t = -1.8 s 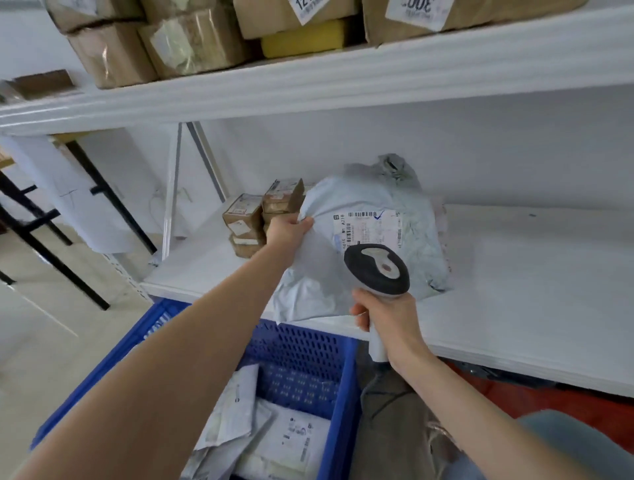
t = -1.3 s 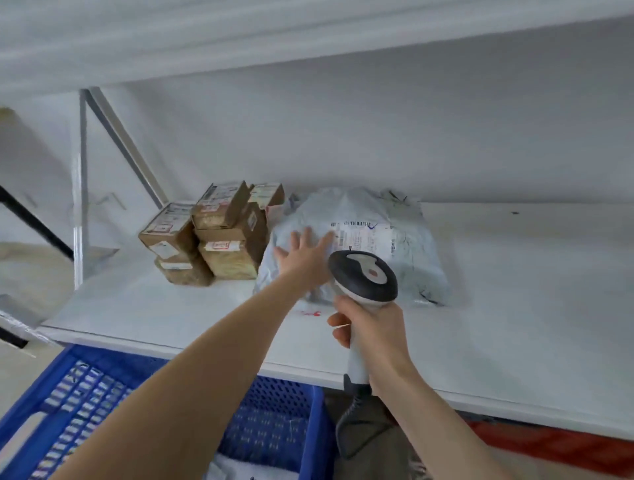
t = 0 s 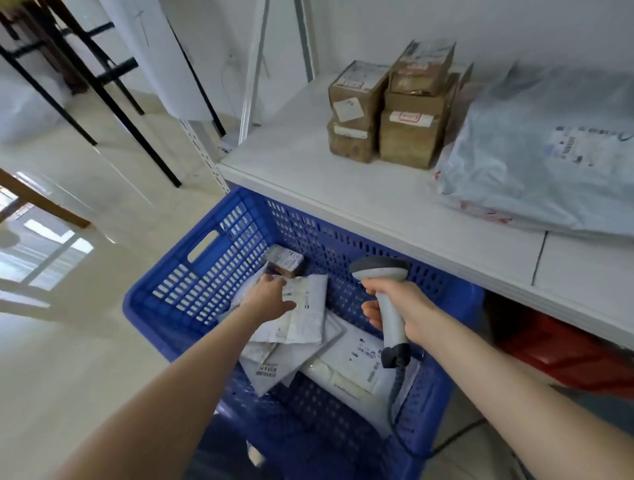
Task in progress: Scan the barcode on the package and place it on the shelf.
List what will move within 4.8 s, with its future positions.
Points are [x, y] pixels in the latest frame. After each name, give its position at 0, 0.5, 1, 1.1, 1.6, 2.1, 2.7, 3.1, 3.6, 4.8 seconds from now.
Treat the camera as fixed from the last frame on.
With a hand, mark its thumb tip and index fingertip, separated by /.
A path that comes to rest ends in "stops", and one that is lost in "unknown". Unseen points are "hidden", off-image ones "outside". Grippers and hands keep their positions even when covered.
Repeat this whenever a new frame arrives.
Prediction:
handheld barcode scanner: [382, 280] [339, 303] [369, 308] [371, 314] [366, 329] [393, 248] [480, 281] [531, 307] [536, 339] [471, 416]
white padded envelope with yellowed tape: [292, 309] [285, 311] [337, 341] [345, 342] [357, 333] [329, 313] [337, 312] [357, 301] [344, 307] [346, 328]
left hand: [295, 304]/[281, 281] [271, 341]/[278, 312] [332, 337]/[331, 335] [309, 327]/[303, 312] [315, 330]/[312, 327] [328, 277]/[327, 254] [298, 236]/[257, 186] [250, 308]/[255, 298] [269, 318]/[271, 316] [287, 336]/[293, 336]
right hand: [359, 284]/[364, 294] [324, 307]/[326, 313] [353, 312]/[356, 318] [356, 321]/[360, 325] [351, 334]/[360, 338] [367, 270]/[369, 264] [428, 315]/[442, 305] [467, 321]/[486, 311] [473, 334]/[475, 344] [425, 428]/[430, 458]

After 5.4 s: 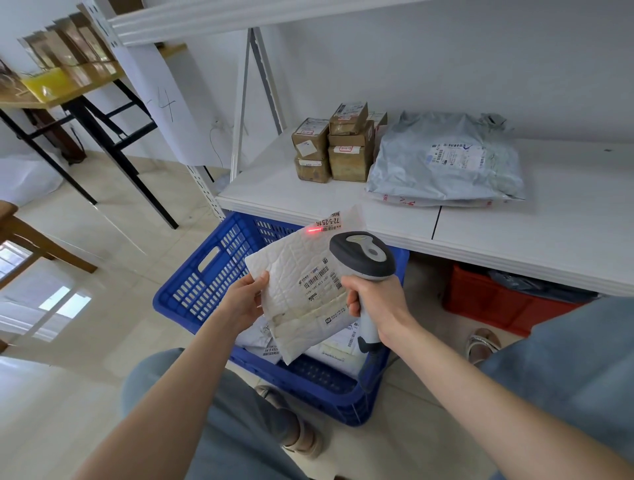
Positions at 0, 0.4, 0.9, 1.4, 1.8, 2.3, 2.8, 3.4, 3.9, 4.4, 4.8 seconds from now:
handheld barcode scanner: [363, 267] [368, 262] [449, 217] [507, 193] [531, 146] [486, 165] [495, 163] [495, 158] [490, 161] [461, 169] [356, 226]
large gray plastic mailer: [446, 159] [446, 159] [446, 159] [446, 159] [446, 159] [446, 159] [439, 179] [442, 158] [446, 155] stops
white padded envelope with yellowed tape: [309, 283] [310, 280] [348, 223] [403, 172] [434, 120] [446, 145] [450, 134] [453, 120] [453, 117] [451, 122] [451, 122]
left hand: [269, 275]/[274, 276] [269, 271]/[275, 270] [291, 213]/[300, 212] [360, 136]/[365, 162] [392, 141]/[387, 134] [410, 145]/[408, 121] [428, 200]/[451, 153] [424, 179]/[449, 133] [442, 177]/[451, 142] [392, 211]/[387, 175] [309, 267]/[301, 237]
right hand: [343, 283]/[347, 291] [347, 280]/[350, 288] [419, 224]/[428, 225] [473, 206]/[482, 203] [496, 155]/[504, 154] [459, 175]/[466, 172] [469, 170]/[476, 168] [469, 163]/[473, 161] [465, 165]/[468, 164] [438, 171]/[436, 176] [340, 235]/[340, 239]

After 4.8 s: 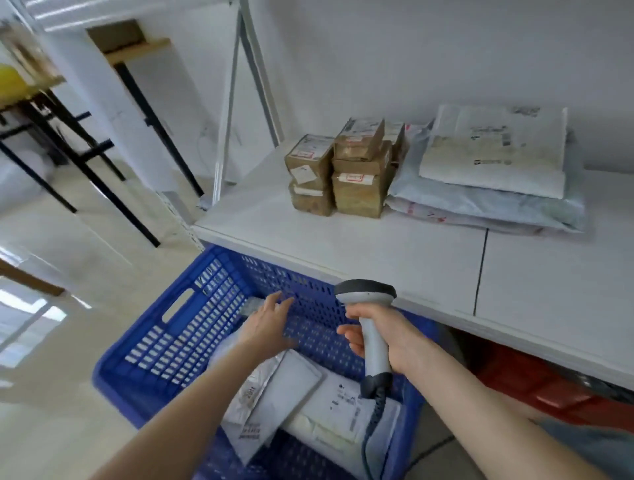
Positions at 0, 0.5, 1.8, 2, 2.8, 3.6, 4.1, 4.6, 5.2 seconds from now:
handheld barcode scanner: [368, 302] [326, 350] [320, 362] [331, 361] [341, 449] [382, 474] [488, 316] [576, 266] [597, 259]
clear plastic packet with blue-marked label: [248, 381] [248, 381] [280, 386] [303, 386] [300, 330] [317, 325] [371, 263] [437, 261] [441, 247]
left hand: [300, 341]/[291, 295] [270, 404]/[253, 371] [284, 402]/[260, 406] [290, 401]/[276, 405] [275, 389]/[273, 381] [298, 388]/[294, 383] [379, 303]/[372, 305] [428, 283]/[419, 280] [453, 270]/[450, 239]
right hand: [344, 315]/[344, 320] [312, 359]/[314, 362] [304, 369]/[304, 373] [312, 367]/[313, 372] [313, 474]/outside outside [452, 334]/[454, 344] [533, 273]/[539, 282] [554, 265]/[554, 270]

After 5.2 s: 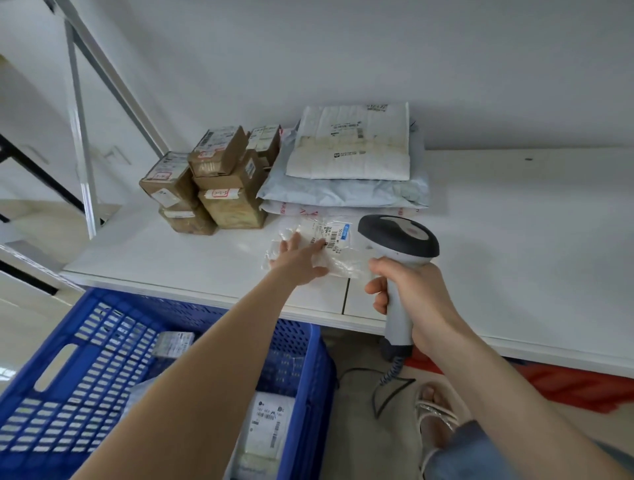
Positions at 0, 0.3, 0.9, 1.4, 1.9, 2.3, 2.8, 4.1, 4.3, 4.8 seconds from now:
handheld barcode scanner: [399, 251] [397, 262] [325, 295] [205, 384] [233, 385] [244, 392] [229, 373] [226, 380] [229, 448] outside
clear plastic packet with blue-marked label: [327, 245] [328, 260] [345, 250] stops
flat white mailer labeled 54-5-4526: [212, 449] [212, 449] [212, 449] [212, 449] [213, 413] [223, 416] [178, 422] [116, 351] [176, 386] [192, 383]
left hand: [327, 270]/[324, 239] [335, 296]/[329, 263] [248, 333]/[246, 303] [173, 443]/[161, 416] [224, 416]/[227, 400] [189, 421]/[162, 403] [129, 414]/[135, 405] [134, 421]/[142, 409] [169, 433]/[177, 420] [191, 432]/[186, 433]
right hand: [369, 263]/[368, 268] [366, 273]/[366, 277] [296, 309]/[299, 313] [191, 399]/[191, 403] [218, 396]/[221, 401] [229, 404]/[230, 408] [212, 387]/[213, 391] [197, 400]/[197, 403] [202, 465]/outside outside

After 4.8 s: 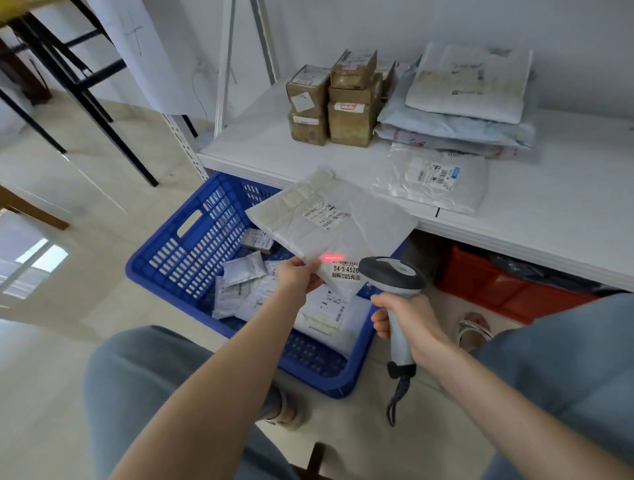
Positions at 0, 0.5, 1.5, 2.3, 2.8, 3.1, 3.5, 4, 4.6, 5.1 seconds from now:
handheld barcode scanner: [392, 287] [384, 291] [424, 190] [517, 171] [482, 183] [494, 178] [498, 188] [495, 187] [487, 188] [396, 195]
flat white mailer labeled 54-5-4526: [332, 228] [333, 228] [361, 170] [425, 174] [429, 175] [433, 168] [428, 170] [420, 176] [420, 173] [434, 172]
left hand: [320, 264]/[318, 263] [321, 266]/[320, 265] [327, 203]/[325, 205] [431, 195]/[430, 204] [372, 178]/[362, 170] [389, 178]/[378, 147] [383, 188]/[393, 168] [424, 206]/[449, 178] [417, 212]/[436, 177] [335, 225]/[342, 196]
right hand: [372, 301]/[374, 311] [365, 307]/[365, 314] [399, 205]/[405, 205] [493, 180]/[494, 182] [462, 191]/[468, 191] [470, 184]/[475, 186] [475, 193]/[477, 196] [472, 191]/[474, 191] [463, 193]/[465, 192] [377, 196]/[376, 205]

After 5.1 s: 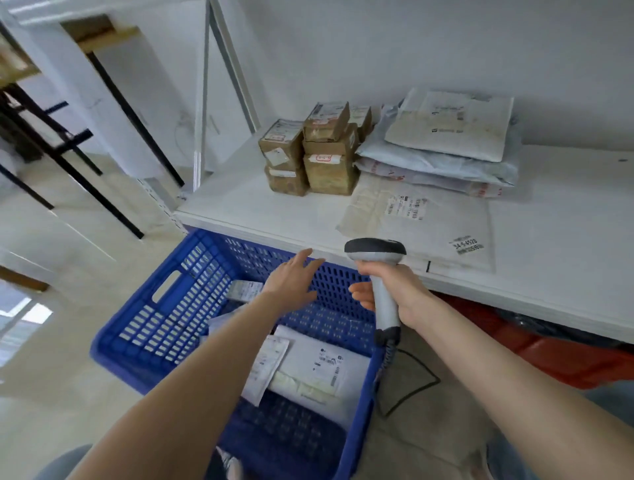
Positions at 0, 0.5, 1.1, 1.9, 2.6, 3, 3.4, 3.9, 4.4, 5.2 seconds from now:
handheld barcode scanner: [376, 261] [303, 311] [304, 335] [313, 318] [318, 339] [323, 355] [324, 354] [322, 354] [325, 351] [351, 315]
small white bubble mailer: [263, 366] [263, 366] [264, 366] [289, 326] [282, 284] [281, 286] [281, 286] [287, 280] [291, 280] [315, 272]
left hand: [316, 289]/[322, 255] [258, 361]/[252, 340] [269, 366]/[236, 368] [273, 337]/[265, 344] [258, 301]/[260, 298] [258, 301]/[259, 298] [260, 302]/[260, 299] [264, 297]/[266, 292] [266, 295]/[268, 290] [288, 281]/[289, 281]
right hand: [355, 264]/[356, 273] [288, 317]/[293, 324] [290, 340]/[293, 345] [297, 322]/[298, 329] [300, 355]/[300, 370] [304, 374]/[302, 390] [304, 374]/[303, 391] [303, 372]/[302, 392] [306, 367]/[305, 384] [327, 328]/[327, 338]

